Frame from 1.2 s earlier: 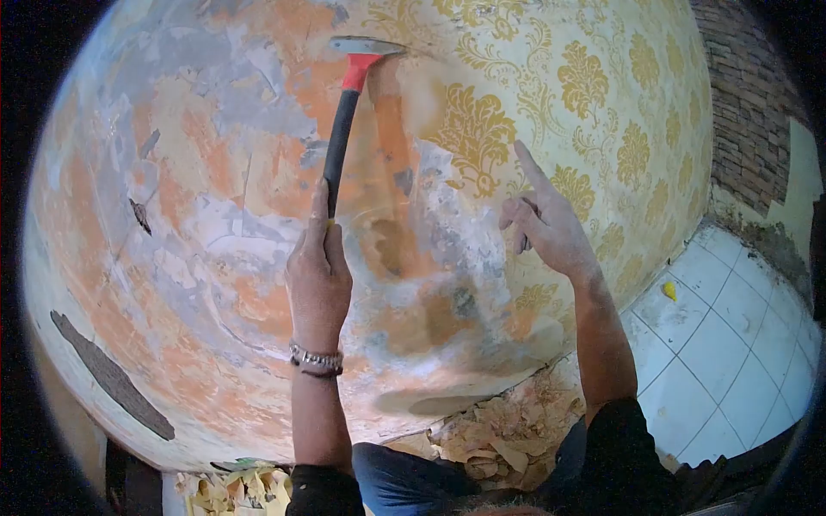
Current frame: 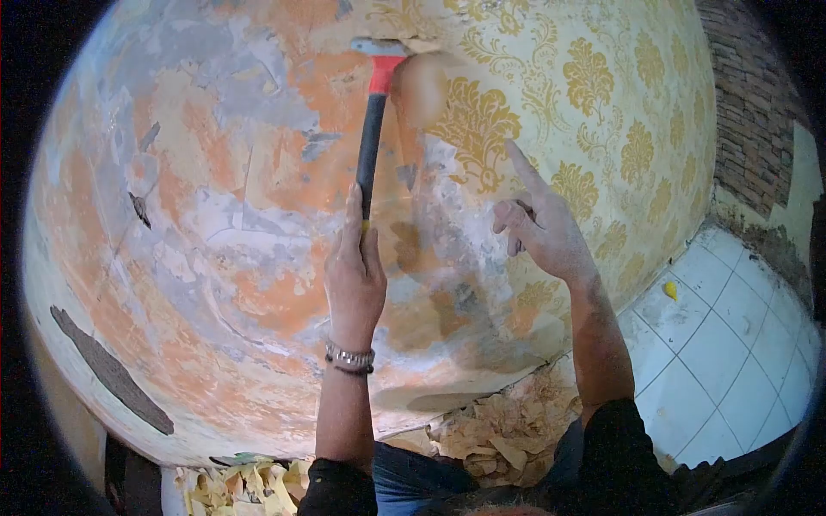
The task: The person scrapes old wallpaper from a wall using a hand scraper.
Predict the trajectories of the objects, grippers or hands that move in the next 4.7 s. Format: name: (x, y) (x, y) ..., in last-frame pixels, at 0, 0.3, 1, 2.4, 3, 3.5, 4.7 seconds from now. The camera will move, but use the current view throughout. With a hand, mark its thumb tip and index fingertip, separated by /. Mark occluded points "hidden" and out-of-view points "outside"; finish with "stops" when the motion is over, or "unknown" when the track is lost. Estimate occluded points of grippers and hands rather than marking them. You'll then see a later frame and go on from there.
scraper with red and black handle: (373, 123) (373, 118) (360, 112) (373, 126) (390, 134) (379, 129) (359, 103)
left hand: (370, 228)/(352, 185) (370, 226)/(353, 184) (349, 214)/(331, 169) (367, 223)/(349, 181) (388, 238)/(367, 196) (376, 230)/(361, 190) (353, 199)/(339, 157)
right hand: (500, 204)/(513, 148) (487, 212)/(502, 155) (464, 230)/(472, 170) (445, 253)/(454, 182) (390, 133)/(420, 84) (377, 103)/(397, 61) (357, 69)/(374, 28)

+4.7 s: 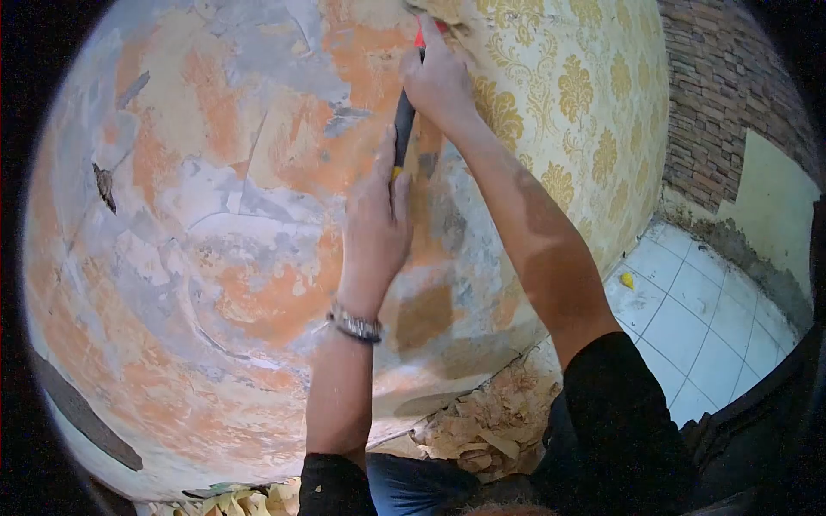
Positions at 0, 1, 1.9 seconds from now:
scraper with red and black handle: (412, 80) (429, 53) (386, 29)
left hand: (400, 177)/(385, 132) (434, 163)/(413, 118) (348, 93)/(347, 68)
right hand: (409, 48)/(427, 13) (421, 110)/(437, 65) (351, 52)/(408, 15)

